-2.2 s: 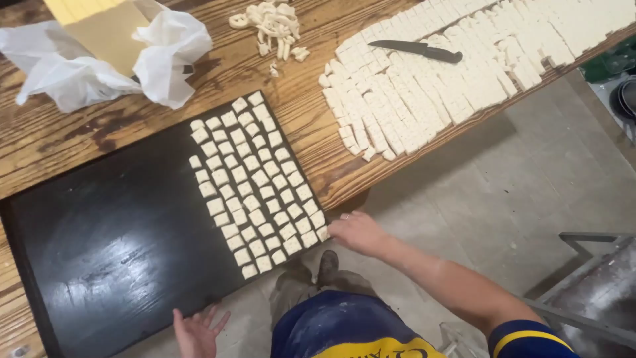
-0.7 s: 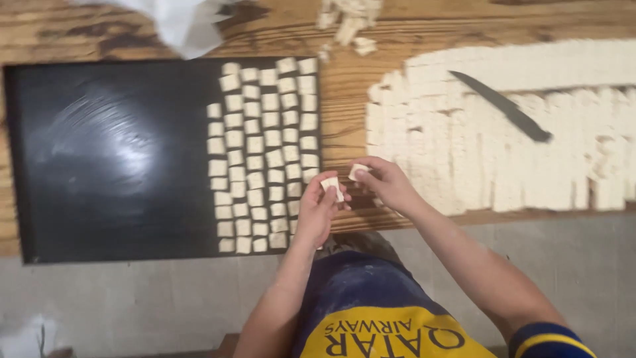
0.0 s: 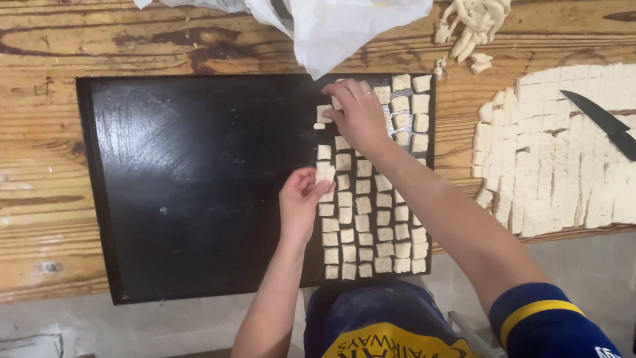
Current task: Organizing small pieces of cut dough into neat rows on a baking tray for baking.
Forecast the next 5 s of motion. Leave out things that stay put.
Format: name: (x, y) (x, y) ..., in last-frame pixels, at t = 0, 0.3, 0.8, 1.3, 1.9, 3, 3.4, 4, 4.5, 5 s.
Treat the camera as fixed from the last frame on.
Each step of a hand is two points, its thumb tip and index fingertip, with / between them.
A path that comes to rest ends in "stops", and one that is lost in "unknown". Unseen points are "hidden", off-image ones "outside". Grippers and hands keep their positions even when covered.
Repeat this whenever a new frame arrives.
small dough square: (324, 173) (332, 111) (320, 95) stops
small dough piece: hidden (321, 150) (322, 131) (383, 153) (427, 188) (530, 255) (465, 254) (316, 284) hidden hidden
short dough strip: hidden hidden hidden hidden hidden (486, 142) (404, 190) (307, 297) (309, 279) (312, 261)
left hand: (329, 183)/(320, 169) (329, 151)/(318, 137) (321, 139)/(314, 124) (324, 128)/(306, 116) (325, 97)/(313, 80) (500, 146)/(494, 123) (413, 197)/(400, 180) (312, 306)/(302, 291) (311, 286)/(300, 278) (311, 270)/(301, 264)
right hand: (324, 113)/(327, 93) (330, 114)/(328, 105) (307, 142)/(308, 118) (383, 151)/(386, 141) (434, 189)/(438, 176) (547, 258)/(543, 247) (477, 262)/(471, 247) (314, 288)/(311, 274) (310, 271)/(312, 261) (307, 257)/(309, 250)

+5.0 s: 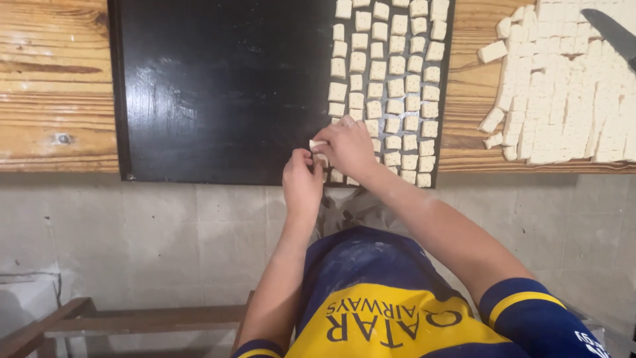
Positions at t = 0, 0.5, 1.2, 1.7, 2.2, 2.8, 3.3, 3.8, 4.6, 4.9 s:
small dough square: hidden hidden (456, 96) (321, 123) stops
small dough square: (492, 52) (509, 50) (483, 81) (354, 102) (317, 107) stops
scored dough strip: hidden hidden hidden hidden hidden hidden (532, 39) (579, 36) (313, 131) (314, 115)
left hand: (319, 164)/(309, 158) (377, 134)/(376, 125) (472, 101)/(467, 87) (325, 122)/(318, 120) (322, 124)/(310, 121) (469, 102)/(463, 96) (531, 71)/(519, 51) (589, 47)/(581, 38) (318, 128)/(312, 116) (321, 105)/(312, 99)
right hand: (316, 148)/(318, 142) (469, 61)/(475, 43) (491, 86)/(490, 60) (350, 102)/(346, 94) (317, 104)/(314, 89) (533, 33)/(534, 7) (530, 42)/(535, 32) (573, 38)/(586, 7) (317, 91)/(317, 75) (319, 72)/(314, 70)

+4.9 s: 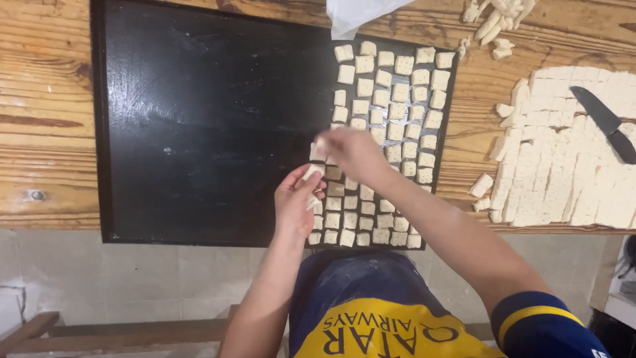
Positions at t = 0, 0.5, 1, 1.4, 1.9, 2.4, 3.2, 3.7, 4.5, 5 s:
white plastic bag with yellow block: (358, 14) (358, 14) (358, 14) (358, 14) (358, 14) (358, 14) (358, 14) outside outside outside
scored dough strip: (313, 184) (308, 163) (305, 148) (306, 144) (306, 154) hidden hidden hidden hidden hidden
small dough square: hidden hidden hidden hidden hidden hidden hidden hidden (491, 188) (466, 182)
left hand: (320, 176)/(311, 165) (312, 155)/(305, 144) (308, 140)/(301, 128) (309, 135)/(301, 123) (302, 139)/(296, 117) (304, 110)/(297, 83) (369, 66)/(368, 30) outside (428, 144)/(449, 112) (477, 194)/(471, 179)
right hand: (320, 145)/(315, 140) (318, 134)/(312, 120) (315, 131)/(313, 118) (315, 113)/(312, 104) (317, 108)/(320, 103) (333, 97)/(327, 84) (446, 118)/(447, 103) (498, 188)/(498, 176) (494, 189)/(501, 171) (476, 189)/(482, 170)

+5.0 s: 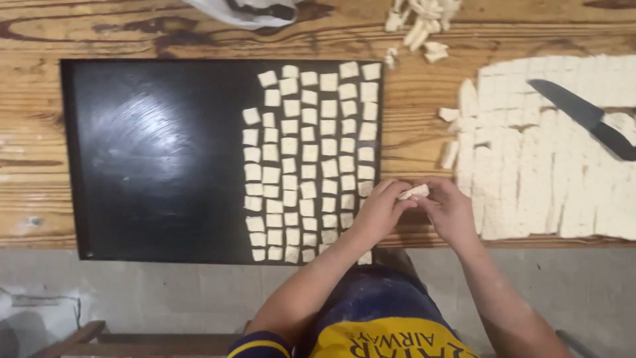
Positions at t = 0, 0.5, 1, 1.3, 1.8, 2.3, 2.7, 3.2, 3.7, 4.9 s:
small dough square: (406, 194) (245, 106) (248, 95) (251, 101) stops
small dough square: (420, 190) (277, 94) (246, 78) stops
small dough square: hidden hidden hidden hidden hidden (371, 227) (236, 256) (237, 253) hidden hidden
small dough square: hidden hidden hidden hidden (456, 153) (399, 208) (250, 249) (231, 247) stops
left hand: (416, 206)/(412, 190) (246, 106)/(242, 103) (236, 96)/(230, 81) (270, 141)/(266, 131) (447, 177)/(446, 160) (372, 232)/(369, 217) (231, 263)/(227, 257) (233, 260)/(212, 243) (270, 245)/(268, 234) (246, 232)/(240, 221)
right hand: (414, 200)/(418, 180) (270, 97)/(266, 79) (243, 71)/(236, 51) (359, 108)/(364, 91) (453, 162)/(454, 147) (397, 213)/(398, 199) (251, 252)/(250, 243) (238, 239)/(239, 226) (445, 134)/(443, 120) (261, 210)/(260, 193)

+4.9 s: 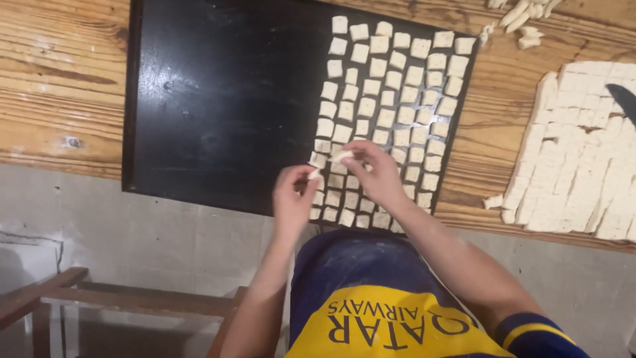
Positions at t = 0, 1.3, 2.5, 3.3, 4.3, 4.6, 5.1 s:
narrow dough strip: hidden (552, 89) (443, 157) (301, 129) stops
scored dough strip: hidden hidden hidden (521, 133) (558, 139) (605, 156) (616, 161)
left hand: (318, 181)/(314, 169) (353, 170)/(346, 160) (452, 167)/(454, 157) (298, 141)/(288, 132) (528, 182)/(518, 149) (543, 180)/(538, 153) (562, 169)/(558, 155)
right hand: (343, 160)/(345, 141) (554, 97)/(555, 70) (509, 91)/(566, 53) (302, 121)/(305, 111) (524, 145)/(535, 127) (564, 162)/(576, 142) (597, 148)/(582, 136)

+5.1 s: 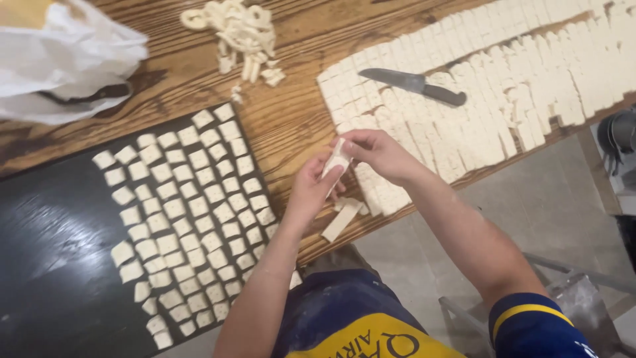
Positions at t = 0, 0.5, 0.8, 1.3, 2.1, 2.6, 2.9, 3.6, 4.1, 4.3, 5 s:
scored dough strip: (336, 162) (139, 297) (74, 303) (39, 283) (6, 234) hidden hidden hidden hidden hidden hidden
short dough strip: (340, 221) (340, 221) (340, 221) (340, 221) (340, 221) (340, 221) (331, 232) (320, 199) (256, 215) (203, 215) (106, 303)
small dough square: hidden hidden hidden hidden hidden hidden hidden hidden (264, 182) (196, 202) (41, 179)
left hand: (340, 171)/(336, 158) (170, 289)/(164, 274) (116, 292)/(111, 277) (92, 270)/(89, 253) (73, 233)/(59, 225) (76, 280)/(71, 276) (100, 284)/(105, 280) (323, 206)/(320, 189) (244, 225)/(242, 208) (188, 228)/(173, 206) (66, 315)/(60, 307)
right hand: (341, 146)/(330, 141) (136, 229)/(131, 213) (91, 247)/(82, 231) (79, 231)/(79, 219) (70, 215)/(69, 207) (120, 197)/(111, 180) (308, 213)/(298, 189) (321, 187)/(324, 177) (263, 181)/(260, 168) (191, 204)/(193, 186) (47, 182)/(42, 176)

